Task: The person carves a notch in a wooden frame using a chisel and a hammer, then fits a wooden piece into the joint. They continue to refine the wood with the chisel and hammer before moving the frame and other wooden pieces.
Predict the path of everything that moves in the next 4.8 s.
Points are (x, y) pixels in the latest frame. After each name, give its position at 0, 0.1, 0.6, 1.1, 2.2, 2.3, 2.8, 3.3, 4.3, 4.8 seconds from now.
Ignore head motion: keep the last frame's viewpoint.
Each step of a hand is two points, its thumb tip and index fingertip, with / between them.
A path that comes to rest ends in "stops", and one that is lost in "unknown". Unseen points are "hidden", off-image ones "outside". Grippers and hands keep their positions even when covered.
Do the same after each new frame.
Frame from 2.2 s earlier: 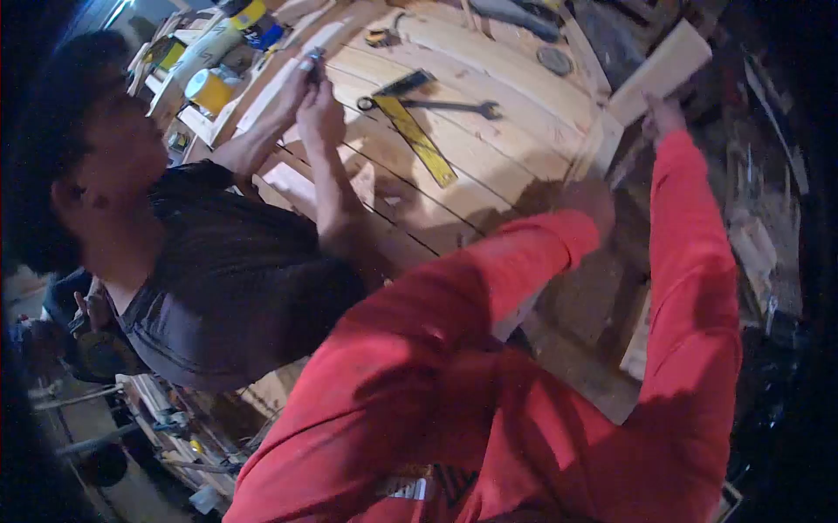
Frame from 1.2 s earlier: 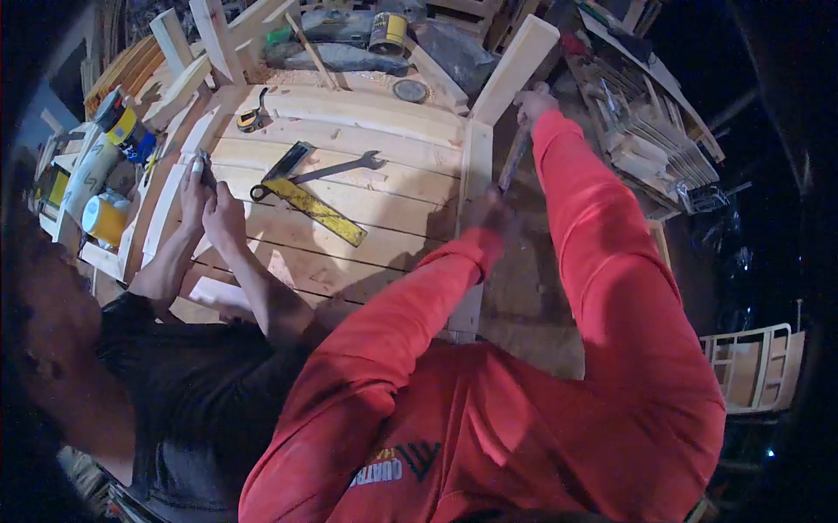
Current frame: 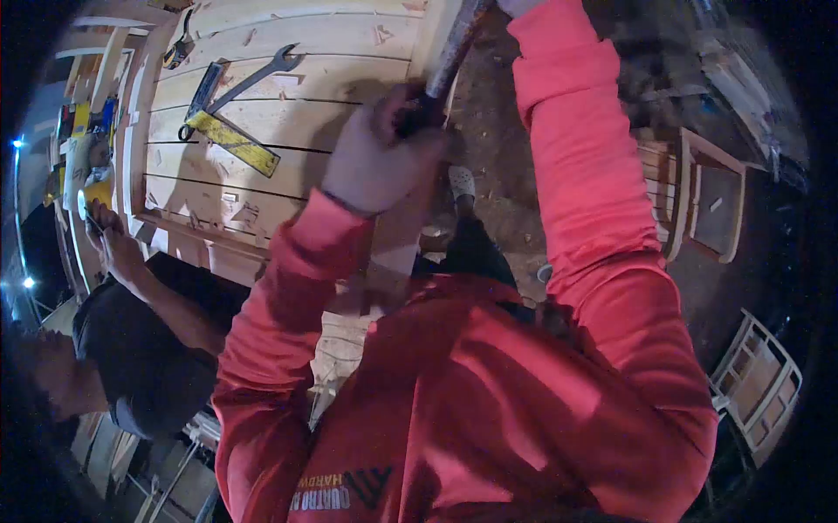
claw hammer with wooden handle: (452, 52) (448, 68) (424, 176) (550, 239) (471, 287) (475, 289) (562, 114) (704, 111) (564, 90) (503, 36)
large steel combination wrench: (240, 89) (240, 89) (240, 89) (240, 89) (240, 89) (240, 89) (240, 89) (240, 89) (240, 89) (220, 106)

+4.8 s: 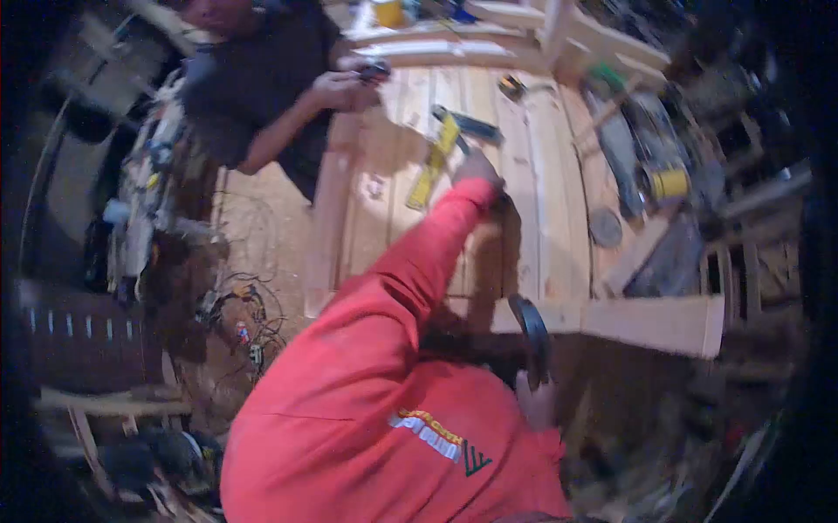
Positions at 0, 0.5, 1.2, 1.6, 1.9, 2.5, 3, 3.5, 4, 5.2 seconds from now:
claw hammer with wooden handle: (534, 356) (549, 319) (540, 324) (547, 326) (544, 327) (550, 336) (507, 349) (503, 375) (565, 349) (528, 333)
large steel combination wrench: (462, 146) (477, 154) (348, 467) (431, 397) (442, 359) (443, 371) (440, 371) (436, 388) (445, 373) (442, 385)
left hand: (499, 181)/(473, 155) (464, 134)/(491, 135) (321, 443)/(318, 428) (433, 414)/(430, 400) (441, 383)/(435, 371) (433, 394)/(429, 379) (430, 397)/(428, 372) (433, 399)/(428, 379) (438, 394)/(431, 373) (443, 391)/(438, 379)
right hand: (520, 372)/(527, 368) (551, 350)/(556, 341) (537, 358)/(538, 335) (541, 347)/(546, 348) (540, 349)/(546, 349) (544, 362)/(548, 362) (523, 375)/(531, 364) (532, 388)/(538, 369) (561, 385)/(563, 377) (531, 364)/(537, 350)

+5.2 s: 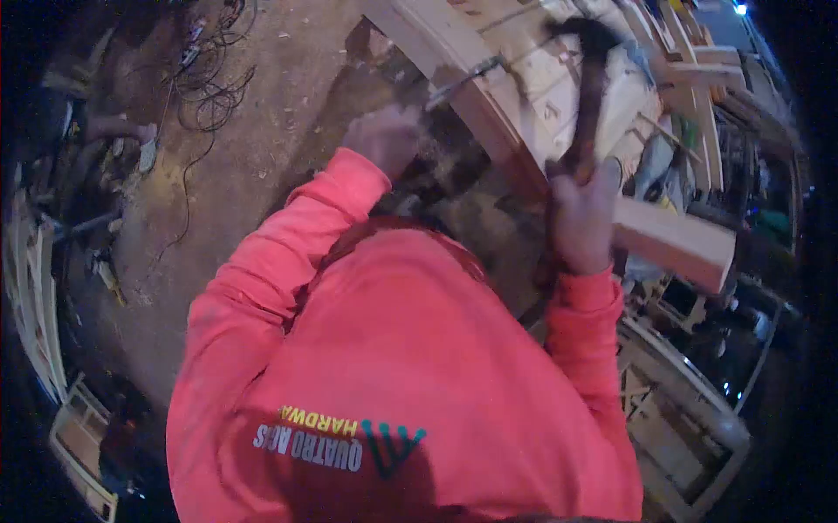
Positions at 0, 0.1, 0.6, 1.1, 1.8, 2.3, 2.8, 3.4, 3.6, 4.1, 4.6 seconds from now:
claw hammer with wooden handle: (585, 120) (681, 131) (597, 165) (586, 128) (618, 120) (546, 203) (580, 138) (571, 126) (594, 92) (492, 144) (280, 255)
large steel combination wrench: (448, 92) (452, 81) (433, 99) (444, 98) (442, 98) (372, 47) (514, 29) (524, 23) stops
chisel with yellow and black handle: hidden hidden hidden hidden (559, 16) (559, 16) (559, 16) (568, 18) (574, 8) (506, 71) (370, 125)
left hand: (408, 123)/(411, 111) (406, 109)/(418, 88) (400, 138)/(411, 108) (404, 142)/(414, 111) (410, 136)/(422, 116) (360, 62)/(349, 55) (529, 35)/(521, 27) (553, 13)/(545, 4) (599, 16)/(596, 14) (491, 87)/(535, 99) (336, 119)/(378, 144)
right hand: (557, 153)/(567, 150) (617, 139)/(622, 153) (556, 196)/(559, 197) (555, 158)/(566, 156) (568, 152)/(580, 148) (512, 223)/(514, 225) (566, 136)/(555, 142) (549, 124)/(563, 132) (556, 78)/(603, 104) (413, 80)/(465, 104) (254, 194)/(266, 290)

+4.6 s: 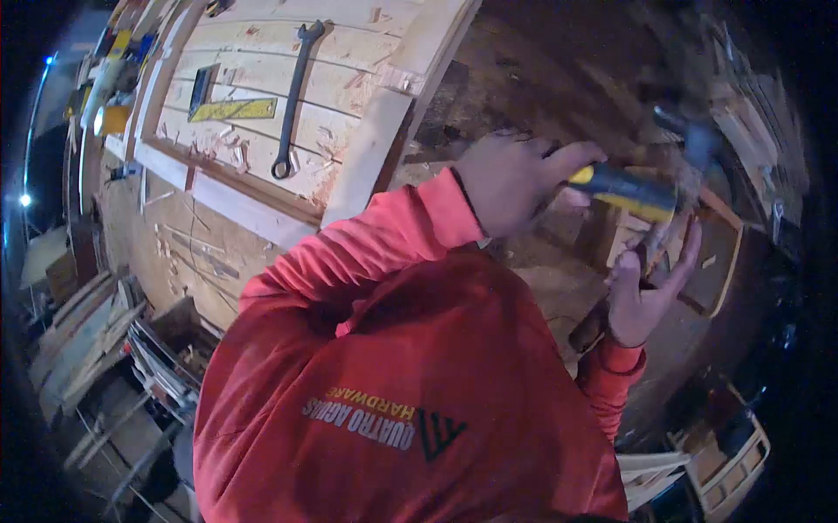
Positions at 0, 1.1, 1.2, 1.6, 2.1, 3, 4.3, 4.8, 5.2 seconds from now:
claw hammer with wooden handle: (668, 222) (615, 246) (631, 263) (607, 245) (632, 262) (601, 230) (633, 256) (597, 245) (634, 263)
chisel with yellow and black handle: (570, 177) (507, 121) (509, 122) (506, 117) (505, 112) (500, 106) (504, 120) stops
left hand: (573, 207)/(583, 165) (539, 154)/(537, 116) (539, 152)/(537, 115) (538, 143)/(531, 109) (531, 139)/(524, 106) (530, 135)/(519, 102) (537, 154)/(522, 117) (531, 159)/(522, 121) (529, 161)/(517, 125)
right hand: (637, 255)/(686, 229) (575, 246)/(586, 242) (605, 259)/(610, 255) (588, 245)/(575, 239) (598, 256)/(603, 240) (565, 225)/(572, 223) (601, 254)/(610, 254) (553, 242)/(569, 238) (592, 261)/(600, 255)

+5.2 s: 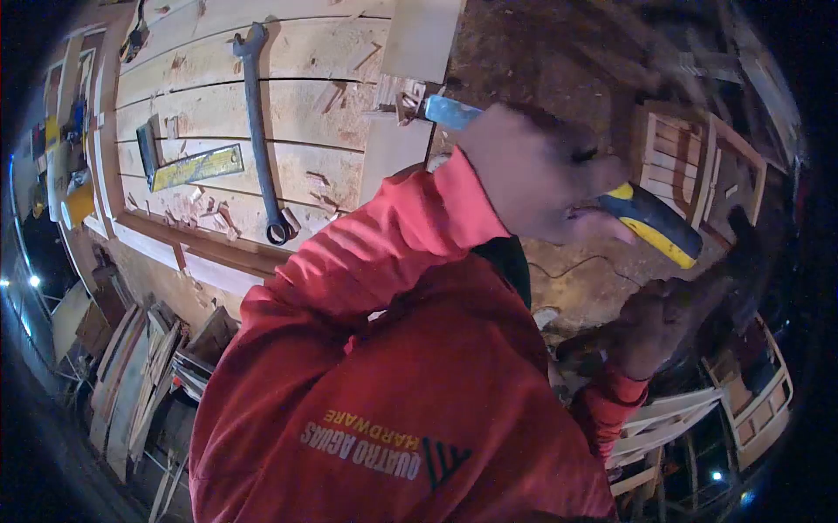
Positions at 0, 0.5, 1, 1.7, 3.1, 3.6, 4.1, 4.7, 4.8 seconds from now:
claw hammer with wooden handle: (694, 301) (659, 276) (684, 284) (675, 251) (688, 283) (665, 165) outside outside outside
chisel with yellow and black handle: (576, 177) (570, 168) (565, 160) (608, 246) (549, 133) (426, 75) (542, 225) (565, 153) (557, 147)
left hand: (617, 240)/(599, 175) (617, 227)/(594, 155) (611, 214)/(590, 149) (645, 328)/(643, 246) (616, 194)/(579, 129) (540, 130)/(456, 43) (554, 256)/(576, 206) (527, 168)/(513, 148) (529, 146)/(526, 125)
right hand: (653, 293)/(662, 286) (622, 284)/(635, 261) (636, 280)/(643, 274) (629, 259)/(642, 252) (630, 276)/(646, 259) (639, 218)/(649, 208) outside (617, 200)/(579, 144) (605, 192)/(573, 150)

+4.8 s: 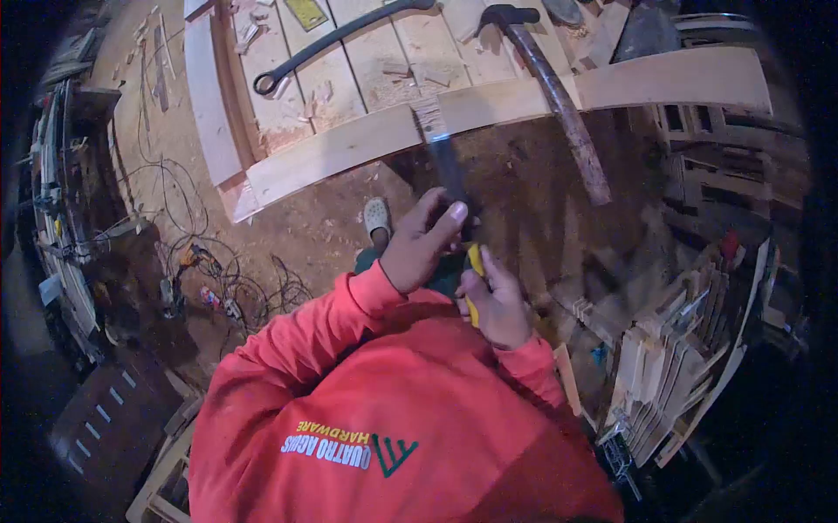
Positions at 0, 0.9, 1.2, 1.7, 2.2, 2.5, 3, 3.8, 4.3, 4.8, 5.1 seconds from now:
chisel with yellow and black handle: (463, 225) (462, 210) (465, 204) (460, 205) (452, 212) (445, 192) (442, 186) (445, 196) (459, 195) stops
left hand: (457, 203)/(462, 198) (436, 208)/(419, 188) unknown
right hand: (465, 274)/(465, 241) (476, 246)/(473, 206) (474, 248)/(472, 208) (471, 247)/(469, 207) (467, 252)/(465, 213) (464, 237)/(459, 197) (463, 256)/(458, 217) (508, 268)/(498, 240) (476, 260)/(477, 229) (507, 246)/(503, 225) (478, 246)/(483, 212)

